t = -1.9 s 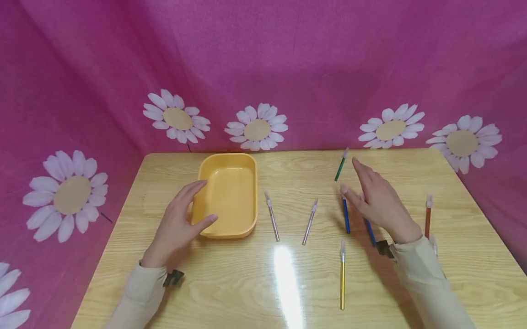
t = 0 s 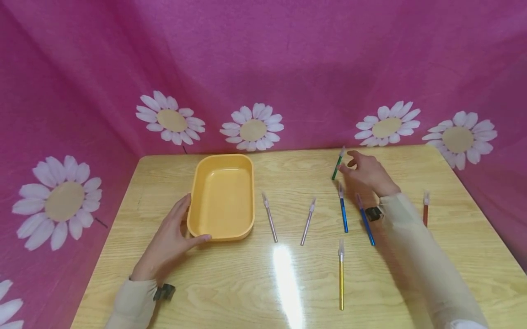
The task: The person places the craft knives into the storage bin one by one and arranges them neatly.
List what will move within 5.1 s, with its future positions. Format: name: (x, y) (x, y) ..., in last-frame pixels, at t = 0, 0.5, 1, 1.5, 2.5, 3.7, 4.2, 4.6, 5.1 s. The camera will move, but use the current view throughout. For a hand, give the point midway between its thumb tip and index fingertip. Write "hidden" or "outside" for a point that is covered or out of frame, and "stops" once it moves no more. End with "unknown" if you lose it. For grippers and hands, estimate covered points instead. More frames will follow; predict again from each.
green craft knife: (338, 164) (338, 164) (338, 164) (339, 164) (342, 161) (303, 161) (275, 170) (248, 172) (226, 168)
right hand: (343, 161) (339, 163) (337, 168) (338, 169) (342, 166) (304, 166) (277, 172) (252, 174) (231, 171)

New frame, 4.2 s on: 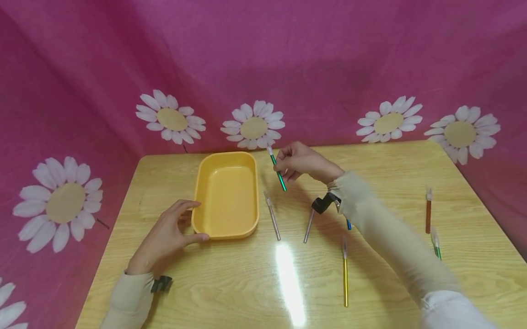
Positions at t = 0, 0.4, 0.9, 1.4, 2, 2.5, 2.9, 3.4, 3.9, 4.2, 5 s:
green craft knife: (277, 168) (249, 171) (228, 167) (217, 180) (214, 197) stops
right hand: (279, 170) (254, 172) (232, 170) (221, 182) (221, 186) (225, 173) (232, 171) (249, 172) (265, 176) (269, 179) (270, 198)

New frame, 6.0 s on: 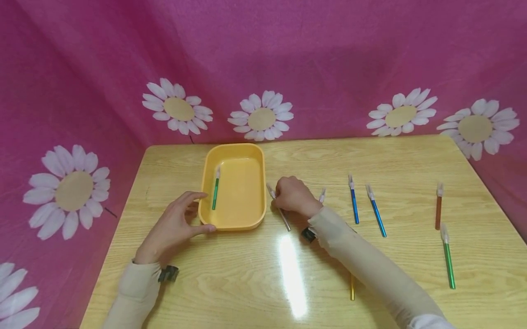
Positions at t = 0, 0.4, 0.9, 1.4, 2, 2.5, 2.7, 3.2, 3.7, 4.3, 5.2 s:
silver craft knife: (278, 207) (280, 203) (284, 184) (275, 179) (242, 167) (229, 171) (228, 174) (221, 189) stops
right hand: (280, 203) (280, 196) (284, 181) (275, 172) (246, 162) (234, 165) (233, 169) (230, 171) (234, 162) (251, 156) (302, 153)

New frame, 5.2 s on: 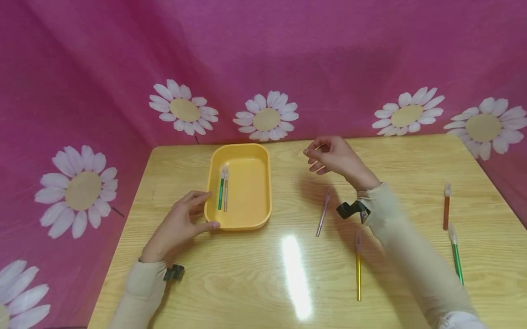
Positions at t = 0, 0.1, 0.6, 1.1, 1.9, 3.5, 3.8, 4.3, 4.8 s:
red craft knife: (446, 207) (446, 207) (446, 207) (446, 207) (446, 207) (441, 192) (432, 184) (414, 173) (378, 163)
right hand: (308, 153) (317, 154) (369, 157) (405, 164) (445, 193) (436, 188) (428, 176) (409, 166) (376, 158)

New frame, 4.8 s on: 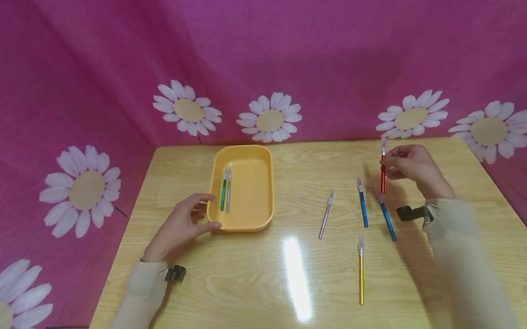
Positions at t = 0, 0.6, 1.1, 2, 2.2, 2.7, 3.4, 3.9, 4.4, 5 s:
red craft knife: (383, 166) (339, 161) (307, 162) (251, 168) (241, 169) (235, 174) (232, 188) stops
right hand: (379, 160) (337, 156) (306, 158) (254, 163) (244, 165) (239, 171) (237, 174) (242, 168) (260, 163) (295, 159)

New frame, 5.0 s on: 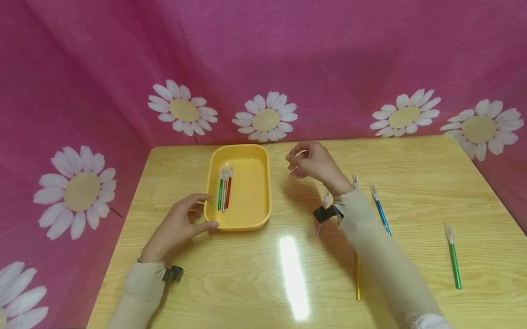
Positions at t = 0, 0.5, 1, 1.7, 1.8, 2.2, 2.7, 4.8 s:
right hand: (291, 158) (328, 161) (356, 167) (397, 190) (406, 193) (434, 204) (448, 219) unknown

